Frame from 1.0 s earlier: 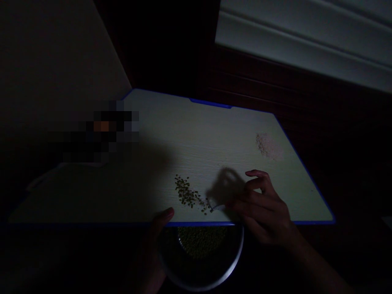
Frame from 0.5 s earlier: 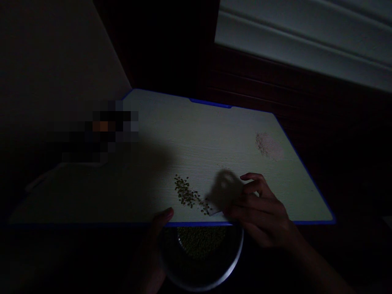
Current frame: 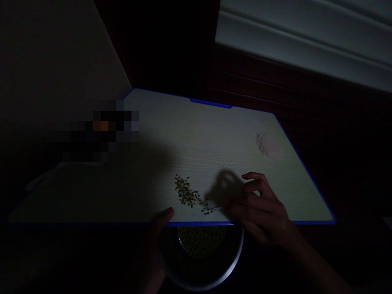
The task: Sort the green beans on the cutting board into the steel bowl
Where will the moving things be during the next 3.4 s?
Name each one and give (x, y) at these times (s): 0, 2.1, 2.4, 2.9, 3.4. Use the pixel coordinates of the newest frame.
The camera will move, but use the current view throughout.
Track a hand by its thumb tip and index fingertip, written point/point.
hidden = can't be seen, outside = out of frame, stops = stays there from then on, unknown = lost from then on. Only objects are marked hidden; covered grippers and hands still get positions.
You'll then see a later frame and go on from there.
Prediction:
clear plastic scraper: (217, 205) (219, 197) (215, 205) (216, 214) (214, 209)
right hand: (237, 215)/(225, 211) (241, 211)/(230, 205) (236, 216)/(224, 213) (239, 224)/(225, 223) (234, 221)/(222, 217)

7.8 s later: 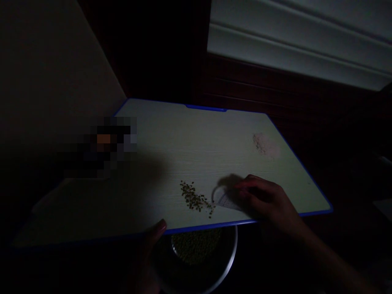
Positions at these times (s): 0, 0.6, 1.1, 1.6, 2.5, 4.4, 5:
clear plastic scraper: (225, 198) (223, 208) (220, 205) (221, 212) (217, 215) (221, 213) (216, 206)
steel bowl of green beans: (195, 256) (199, 258) stops
left hand: (167, 235)/(163, 226) (173, 235)/(167, 224) (174, 235)/(167, 225) (173, 232)/(167, 224) (173, 229)/(169, 223) (179, 248)/(170, 222) (180, 251)/(170, 222)
right hand: (238, 194)/(233, 192) (235, 205)/(227, 200) (232, 205)/(224, 200) (233, 209)/(224, 205) (229, 213)/(217, 208) (233, 211)/(225, 211) (226, 207)/(217, 203)

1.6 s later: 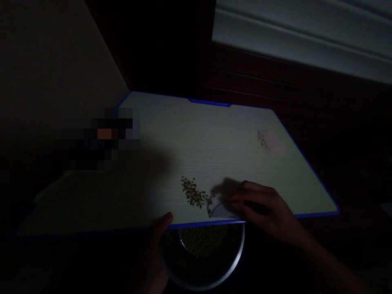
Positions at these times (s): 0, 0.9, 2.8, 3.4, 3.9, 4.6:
clear plastic scraper: (222, 210) (218, 213) (222, 211) (218, 204) (216, 213) (210, 215)
left hand: (174, 227)/(168, 219) (174, 224)/(170, 218) (179, 243)/(170, 217) (180, 247)/(171, 216) unknown
right hand: (235, 207)/(225, 202) (230, 211)/(218, 206) (235, 209)/(227, 209) (228, 205)/(218, 201) (228, 210)/(219, 208) (226, 213)/(217, 214)

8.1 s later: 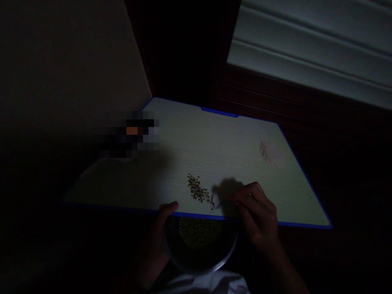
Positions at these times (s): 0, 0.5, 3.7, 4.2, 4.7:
right hand: (239, 203)/(228, 200) (238, 209)/(225, 207) (241, 204)/(229, 198) (243, 208)/(231, 206) (246, 211)/(234, 204)

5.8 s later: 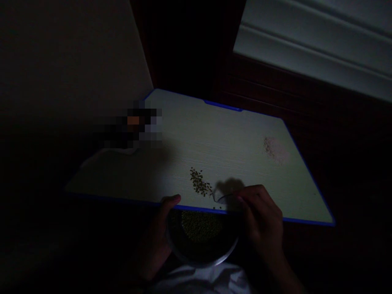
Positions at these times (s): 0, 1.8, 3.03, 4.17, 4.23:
clear plastic scraper: (222, 196) (245, 170) (261, 155) (267, 145) (270, 145)
right hand: (242, 201)/(233, 200) (255, 177)/(252, 174) (272, 159)/(269, 159) (274, 147)/(274, 145) (276, 146)/(279, 142)

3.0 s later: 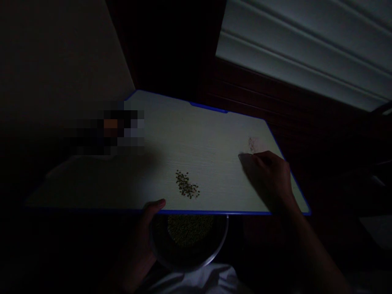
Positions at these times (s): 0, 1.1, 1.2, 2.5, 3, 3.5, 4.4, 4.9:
clear plastic scraper: (246, 155) (252, 145) (254, 145) (172, 163) (174, 187) (199, 187) (230, 183) (234, 188)
steel bowl of green beans: (189, 240) (189, 236) (189, 237) (191, 241) (191, 241) (200, 241) (201, 242) hidden
small pile of green mung beans: (186, 186) (186, 186) (186, 186) (186, 186) (189, 191) (203, 190) (215, 190) (217, 189)
left hand: (173, 223)/(165, 204) (167, 215)/(163, 203) (166, 214)/(162, 203) (171, 225)/(167, 204) (169, 222)/(165, 203) (178, 226)/(171, 204) (184, 228)/(175, 205) unknown
right hand: (256, 158)/(253, 159) (258, 147)/(258, 145) (259, 146)/(262, 142) (176, 153)/(170, 158) (177, 175)/(171, 190) (206, 176)/(199, 186) (243, 185)/(231, 185) (251, 197)/(242, 188)

